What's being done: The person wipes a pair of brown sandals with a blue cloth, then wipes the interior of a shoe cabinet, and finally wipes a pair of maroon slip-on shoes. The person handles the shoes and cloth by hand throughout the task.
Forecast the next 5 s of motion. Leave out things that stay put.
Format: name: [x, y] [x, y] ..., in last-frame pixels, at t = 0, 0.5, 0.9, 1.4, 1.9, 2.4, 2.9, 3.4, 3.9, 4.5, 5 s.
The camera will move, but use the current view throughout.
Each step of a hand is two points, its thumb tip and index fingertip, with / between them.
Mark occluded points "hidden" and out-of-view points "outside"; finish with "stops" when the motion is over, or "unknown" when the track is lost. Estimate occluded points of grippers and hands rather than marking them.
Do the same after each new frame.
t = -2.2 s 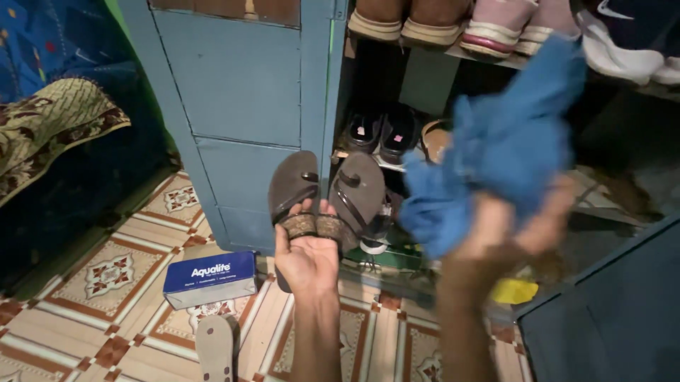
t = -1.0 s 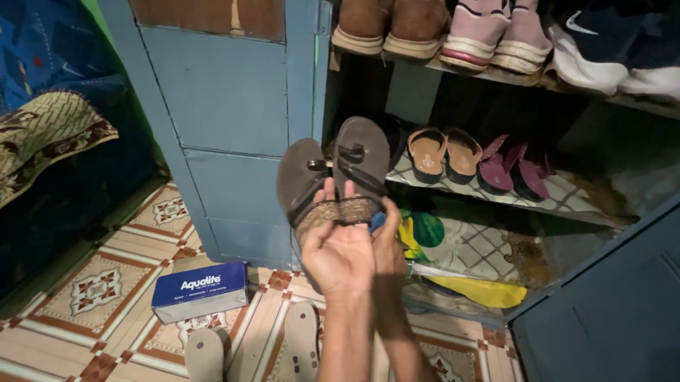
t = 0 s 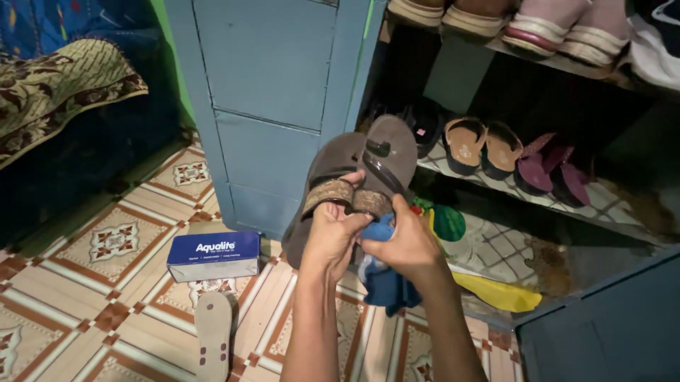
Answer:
blue cloth: [387, 274] [375, 278] [380, 279] [380, 274] [384, 259] [393, 260] [448, 189] [392, 197] [362, 212] [343, 202] [349, 199]
brown sandal with woven strap: [327, 193] [309, 194] [308, 195] [311, 192] [314, 181] [331, 172] [315, 188] [308, 193] [310, 206] [291, 206] [297, 194]
brown sandal with woven strap: [384, 175] [370, 179] [367, 180] [363, 177] [370, 167] [391, 159] [371, 154] [378, 123] [383, 142] [356, 136] [321, 145]
left hand: [368, 220]/[361, 173] [345, 208]/[329, 167] [338, 211]/[322, 178] [323, 192]/[319, 170] [337, 190]/[342, 182] [370, 210]/[347, 163] [353, 218]/[345, 191] [355, 222]/[353, 194] [378, 226]/[378, 221] [335, 197]/[343, 184] [331, 192]/[313, 165]
right hand: [362, 241]/[383, 206] [354, 244]/[373, 211] [358, 247]/[371, 217] [364, 240]/[371, 209] [370, 232]/[388, 198] [390, 225]/[389, 201] [468, 155]/[486, 133] [409, 190]/[397, 183] [386, 208]/[375, 194] [343, 213]/[366, 181] [358, 204]/[379, 176]

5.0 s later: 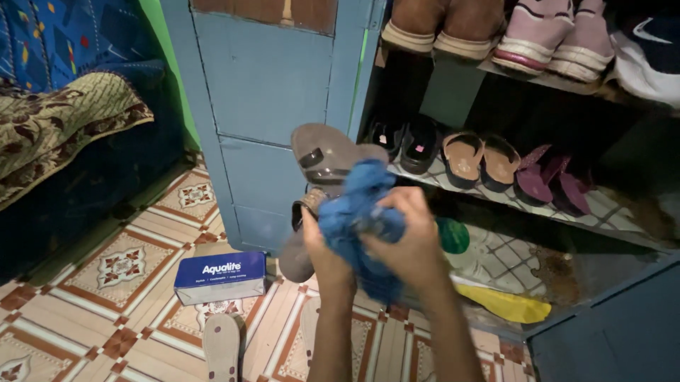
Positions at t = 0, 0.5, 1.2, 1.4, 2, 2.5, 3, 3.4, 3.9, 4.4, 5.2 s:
blue cloth: [359, 221] [361, 223] [388, 228] [370, 238] [392, 221] [389, 213] [450, 230] [412, 225] [424, 206] [398, 230] [393, 203]
brown sandal with woven strap: [308, 218] [295, 215] [291, 218] [301, 217] [329, 211] [332, 211] [346, 213] [359, 262] [370, 260] [365, 276] [330, 217]
brown sandal with woven strap: [329, 170] [317, 173] [317, 181] [333, 175] [410, 173] [420, 179] [398, 239] [411, 197] [439, 290] [487, 289] [414, 185]
left hand: [340, 215]/[323, 189] [330, 234]/[295, 194] [322, 221]/[302, 197] [337, 227]/[305, 189] [357, 235]/[355, 202] [366, 237]/[369, 213] [373, 250]/[382, 226] [411, 277]/[406, 286] [427, 294]/[424, 292] [433, 290]/[431, 297] [370, 244]/[362, 213]
right hand: [368, 225]/[387, 198] [356, 236]/[385, 208] [389, 241]/[404, 210] [377, 255]/[393, 210] [400, 237]/[398, 208] [380, 229]/[389, 211] [452, 212]/[465, 191] [427, 232]/[431, 206] [441, 226]/[438, 184] [417, 234]/[406, 215] [399, 231]/[409, 226]

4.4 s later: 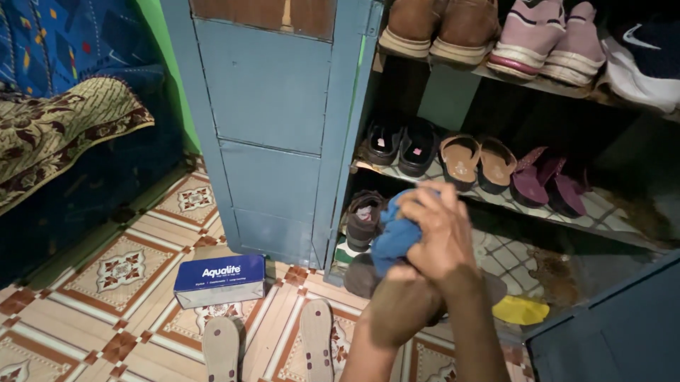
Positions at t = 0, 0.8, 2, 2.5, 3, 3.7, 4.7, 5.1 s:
blue cloth: [395, 231] [390, 204] [374, 267] [409, 271] [414, 265] [421, 261] [533, 192] [421, 214]
brown sandal with woven strap: [363, 278] [328, 219] [338, 222] [325, 225] [354, 191] [382, 195] [364, 218] [353, 231]
brown sandal with woven strap: [483, 289] [411, 187] [374, 192] [412, 189] [436, 191] [436, 194] [419, 221] [406, 250]
left hand: [431, 290]/[429, 297] [368, 245]/[360, 215] [317, 221]/[353, 210] [352, 222]/[353, 237] [324, 220]/[350, 204] [410, 247]/[393, 214] [392, 243]/[389, 220] [381, 253]/[386, 238]
right hand: [415, 235]/[404, 216] [397, 233]/[406, 228] [392, 254]/[386, 215] [412, 252]/[418, 232] [419, 246]/[415, 224] [428, 258]/[423, 221] [546, 206]/[589, 198] [439, 232]/[441, 202]

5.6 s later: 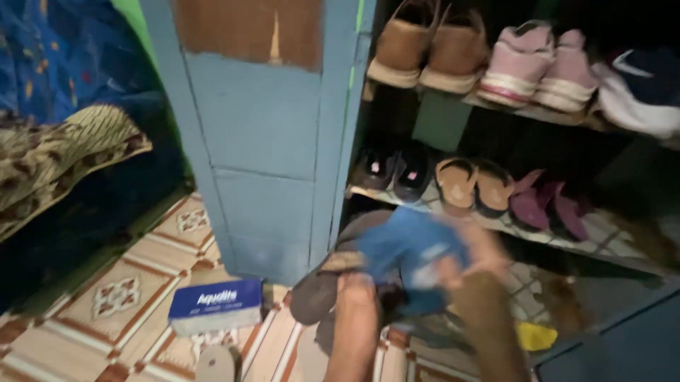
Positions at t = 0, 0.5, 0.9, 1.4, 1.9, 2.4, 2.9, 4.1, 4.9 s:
blue cloth: [414, 255] [370, 287] [357, 273] [512, 331] outside outside [670, 228] [677, 220] [617, 211]
brown sandal with woven strap: [335, 267] [310, 256] [315, 233] [440, 252] [594, 234] [615, 209] [590, 205] [606, 224] [606, 224]
brown sandal with woven strap: [380, 297] [349, 227] [354, 219] [476, 254] [635, 241] [667, 211] [620, 225] [638, 240] [643, 239]
left hand: [365, 289]/[370, 292] [327, 262]/[330, 250] [339, 251]/[337, 259] [467, 279]/[466, 260] [632, 247]/[628, 230] [656, 214]/[641, 214] [633, 201]/[613, 200] [628, 243]/[604, 210] [593, 247]/[600, 192]
right hand: [440, 260]/[443, 227] [365, 317]/[374, 295] [379, 307]/[379, 263] [522, 357]/[529, 309] [665, 342]/outside outside [666, 238]/outside outside [608, 236]/[623, 196]

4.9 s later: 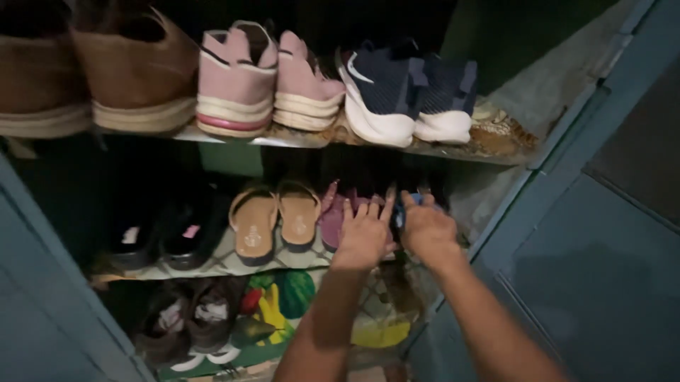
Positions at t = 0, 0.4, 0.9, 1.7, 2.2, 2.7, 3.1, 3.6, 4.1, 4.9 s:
blue cloth: [406, 207] [369, 251] [372, 268] [324, 273] [295, 224] [291, 233] [204, 233] [170, 232] [241, 218] [311, 215]
left hand: [395, 249]/[389, 191] [339, 270]/[324, 222] [328, 254]/[325, 213] [280, 256]/[279, 218] [217, 256]/[230, 221] [216, 266]/[222, 221] [198, 267]/[149, 219] [180, 263]/[163, 227] [212, 258]/[157, 222] [283, 218]/[247, 197]
right hand: [403, 235]/[408, 190] [338, 263]/[343, 216] [335, 263]/[344, 228] [282, 262]/[281, 220] [258, 262]/[267, 232] [234, 258]/[241, 228] [180, 221]/[202, 182] [170, 255]/[178, 215] [261, 209]/[261, 186] [328, 211]/[341, 193]

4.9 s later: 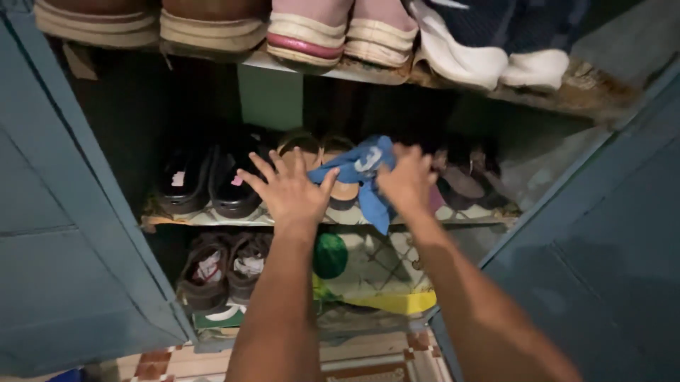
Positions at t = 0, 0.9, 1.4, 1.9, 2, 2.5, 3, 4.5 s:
blue cloth: [361, 170] [405, 164] [403, 176] [436, 173] [435, 171] [462, 166] [486, 160] [440, 166]
left hand: [335, 170]/[294, 147] [400, 210]/[384, 183] [402, 212]/[402, 179] [402, 211]/[406, 187] [401, 211]/[405, 188] [453, 215]/[433, 180] [456, 209]/[460, 163] [445, 218]/[420, 197]
right hand: [381, 166]/[396, 147] [405, 188]/[419, 172] [417, 216]/[416, 181] [443, 197]/[452, 162] [452, 194]/[458, 164] [479, 169]/[488, 148] [471, 180]/[503, 154] [437, 181]/[434, 163]

